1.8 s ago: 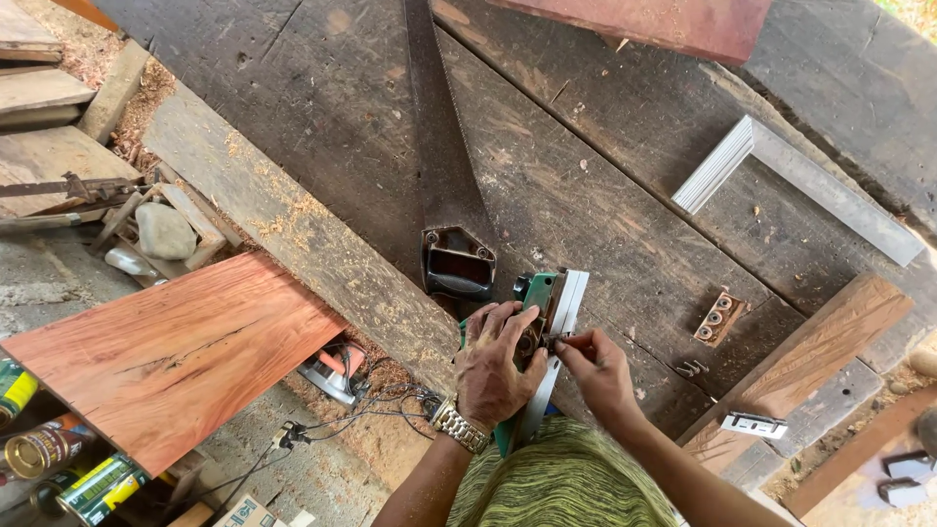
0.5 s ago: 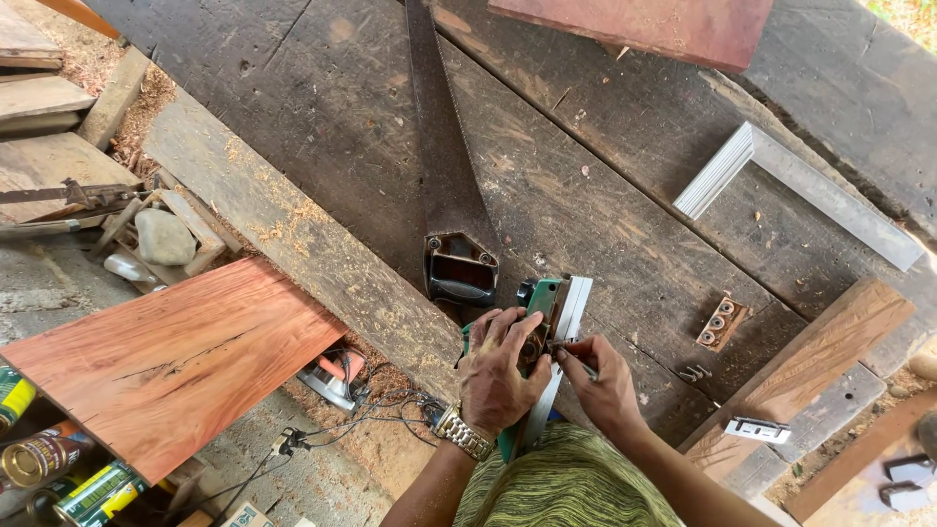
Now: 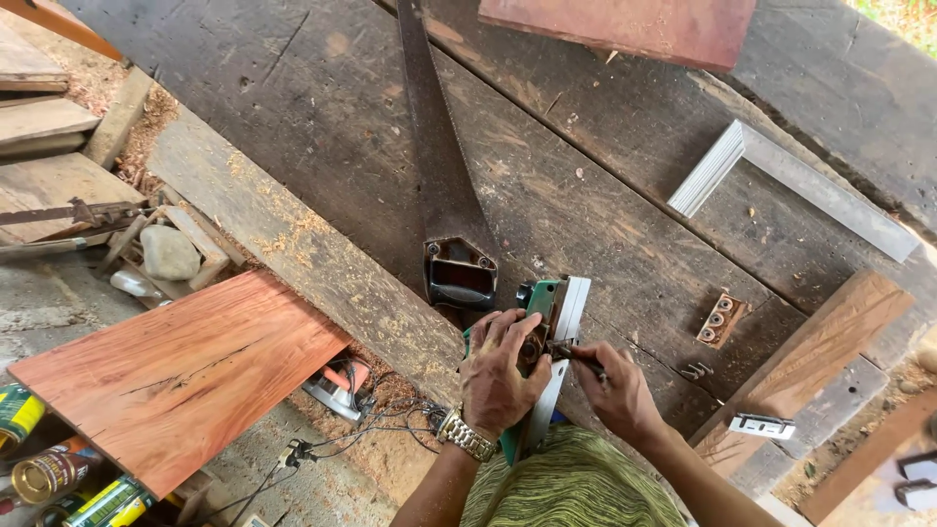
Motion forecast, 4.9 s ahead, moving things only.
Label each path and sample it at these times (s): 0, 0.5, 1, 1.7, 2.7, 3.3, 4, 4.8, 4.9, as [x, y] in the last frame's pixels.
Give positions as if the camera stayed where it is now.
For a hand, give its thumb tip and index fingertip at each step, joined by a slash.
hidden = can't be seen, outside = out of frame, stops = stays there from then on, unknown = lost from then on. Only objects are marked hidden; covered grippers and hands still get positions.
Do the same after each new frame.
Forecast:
green electric planer: [548, 363] [548, 362] [547, 361] [544, 350] [553, 364] [557, 361] [574, 367] [561, 366] [555, 372]
metal T-handle socket wrench: [583, 359] [576, 362] [574, 353] [576, 350] [582, 358] [632, 328] [669, 318] stops
left hand: [545, 358]/[534, 312] [546, 357]/[534, 311] [546, 355]/[530, 308] [545, 354]/[517, 295] [553, 355]/[531, 306] [549, 362]/[496, 305] [533, 372]/[506, 312] [515, 382]/[502, 323] [509, 382]/[499, 323]
right hand: [576, 367]/[579, 360] [573, 365]/[571, 352] [567, 360]/[570, 350] [561, 348]/[574, 347] [572, 355]/[583, 354] [640, 339]/[660, 289] [645, 346]/[636, 314] [616, 354]/[617, 314] [612, 355]/[616, 315]

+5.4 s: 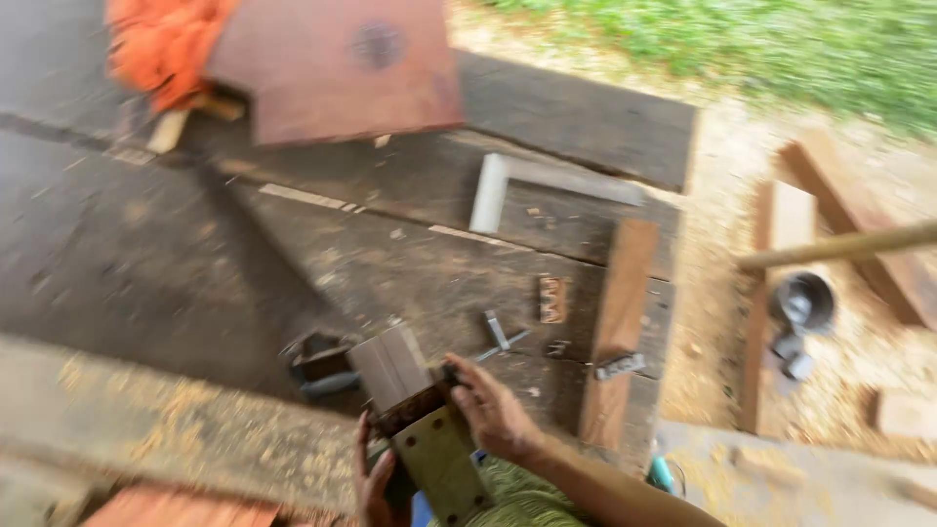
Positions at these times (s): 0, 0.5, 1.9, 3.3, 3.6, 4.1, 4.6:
silver planer blade assembly: [619, 366] [619, 366] [619, 366] [619, 366] [619, 366] [619, 366] [640, 380]
left hand: [388, 453]/[369, 413] [399, 426]/[368, 371] [396, 442]/[368, 397] [392, 433]/[363, 397] [395, 426]/[370, 392] [399, 417]/[372, 385] [395, 415]/[374, 387]
right hand: [463, 387]/[456, 353] [476, 389]/[469, 357] [455, 388]/[457, 368] [454, 391]/[451, 363] [479, 390]/[475, 369] [663, 360]/[667, 351] [661, 360]/[673, 380]

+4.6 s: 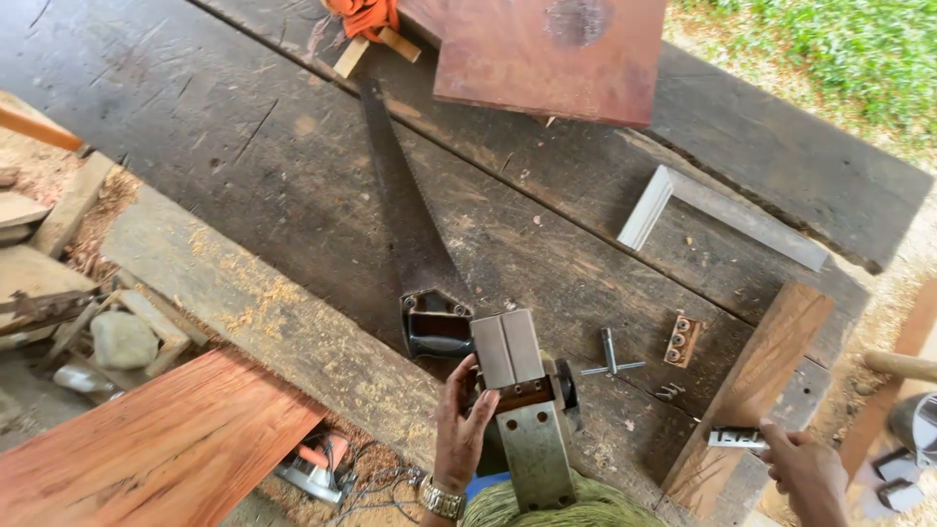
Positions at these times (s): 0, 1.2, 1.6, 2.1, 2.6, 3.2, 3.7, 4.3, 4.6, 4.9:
silver planer blade assembly: [738, 438] [699, 400] [603, 374] [572, 385] [551, 391] [527, 394] [520, 388] stops
left hand: [490, 390]/[472, 355] [491, 385]/[479, 351] [492, 372]/[483, 342] [501, 379]/[485, 353] [489, 402]/[476, 389] [498, 406]/[497, 411] [497, 400]/[494, 406] [497, 402]/[492, 402] [497, 398]/[493, 396] [498, 396]/[492, 393]
right hand: [763, 423]/[768, 448] [732, 414]/[724, 404] [643, 378]/[638, 368] [608, 379]/[605, 373] [588, 390]/[588, 379] [567, 402]/[570, 382] [559, 403]/[561, 398] stops

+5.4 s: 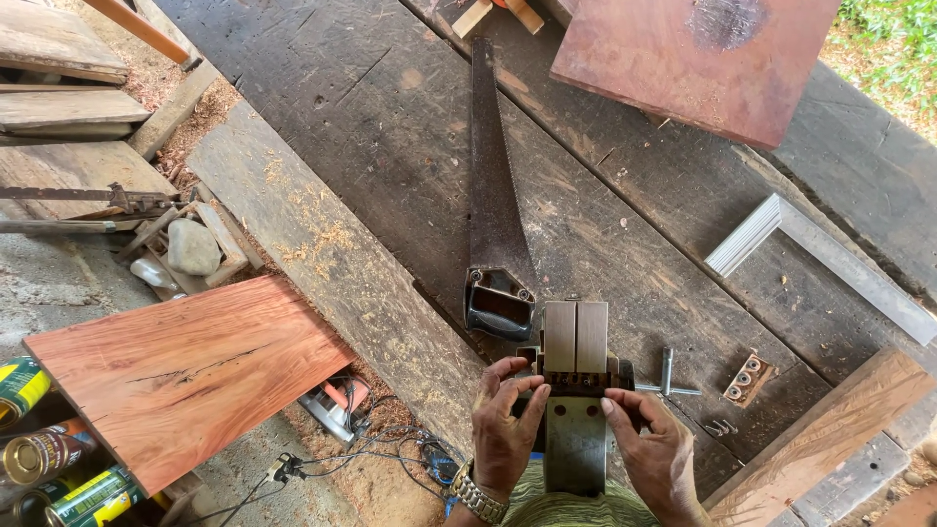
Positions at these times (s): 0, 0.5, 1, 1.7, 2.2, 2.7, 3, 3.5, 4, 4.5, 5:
green electric planer: [575, 397] [575, 397] [575, 397] [575, 397] [575, 397] [575, 397] [575, 397] [575, 397] [575, 397] [593, 407] [601, 403]
left hand: [545, 390]/[539, 380] [538, 393]/[540, 376] [535, 398]/[542, 381] [534, 403]/[543, 384] [511, 386]/[490, 352] [261, 403]/[215, 416] [499, 405]/[492, 390] [570, 415]/[550, 390] [568, 414]/[550, 389] [572, 410]/[530, 360] [564, 408]/[523, 361]
right hand: [609, 405]/[610, 396] [610, 407]/[612, 393] [607, 408]/[608, 389] [609, 409]/[609, 390] [642, 373]/[646, 365] [631, 388]/[635, 372] [614, 409]/[617, 390] [620, 409]/[622, 392] [621, 411]/[622, 395] [666, 418]/[673, 401] [802, 435]/[807, 437]

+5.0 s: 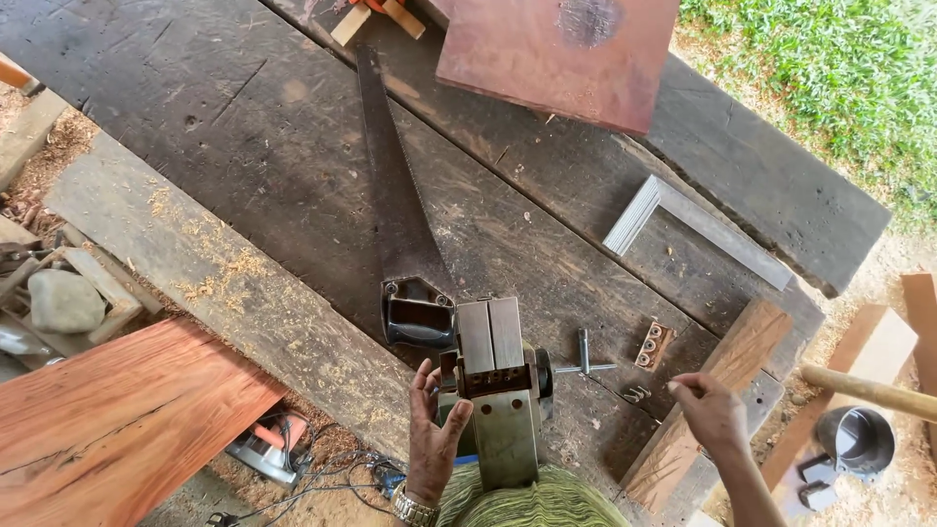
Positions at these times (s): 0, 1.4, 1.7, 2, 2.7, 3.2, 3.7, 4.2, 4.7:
rusty three-hole clamp plate: [654, 346] [687, 306] [633, 326] [631, 327] [632, 324] [632, 281] [616, 276] [546, 379] [506, 401]
left hand: [465, 403]/[425, 362] [455, 399]/[430, 363] [451, 399]/[427, 365] [452, 396]/[427, 363] [448, 388]/[423, 355] [453, 388]/[427, 353] [447, 387]/[421, 353] [449, 395]/[425, 361] [496, 448]/[462, 434]
right hand: [675, 385]/[679, 385] [685, 328]/[694, 335] [644, 342]/[655, 326] [636, 343]/[656, 321] [615, 333]/[664, 329] [613, 296]/[660, 277] [595, 299]/[639, 259] [543, 402]/[568, 347] [528, 412]/[543, 382]

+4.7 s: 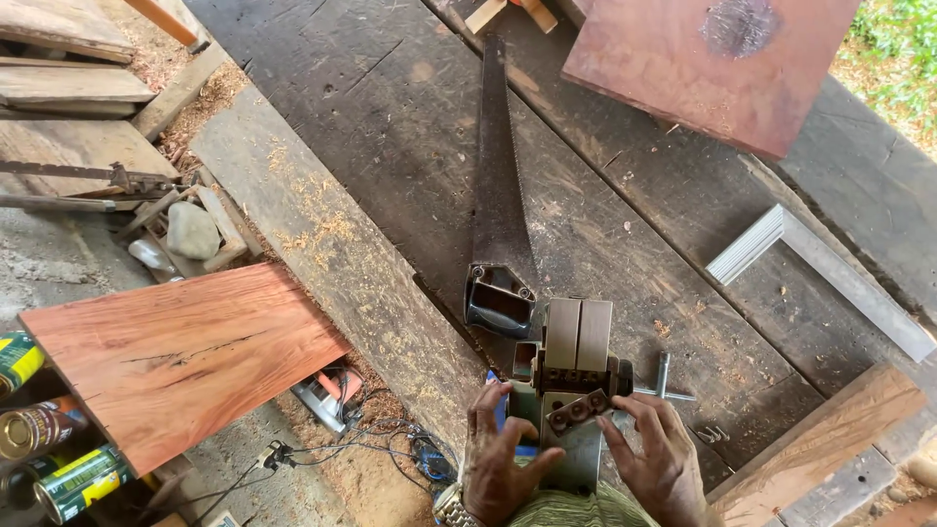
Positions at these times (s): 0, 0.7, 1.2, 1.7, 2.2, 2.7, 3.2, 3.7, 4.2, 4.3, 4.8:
rusty three-hole clamp plate: [578, 411] [574, 385] stops
small metal bolt: hidden hidden hidden hidden hidden hidden hidden [709, 434] [723, 438] [725, 417] [615, 397]
left hand: [562, 455]/[529, 433] [545, 401]/[536, 388] [542, 398]/[535, 387] [541, 395]/[533, 385] [540, 394]/[533, 386] [541, 394]/[534, 386] [540, 390]/[525, 367] [546, 380]/[525, 334] [552, 385]/[537, 341] [552, 384]/[537, 341] [537, 390]/[539, 342]
right hand: [600, 428]/[621, 401] [607, 404]/[613, 404] [603, 407]/[608, 399] [586, 411]/[590, 382] [584, 415]/[589, 385] [587, 413]/[592, 386] [701, 384]/[702, 396] [731, 436]/[730, 429] [731, 440]/[739, 437] [725, 430]/[732, 426] [625, 411]/[619, 401]

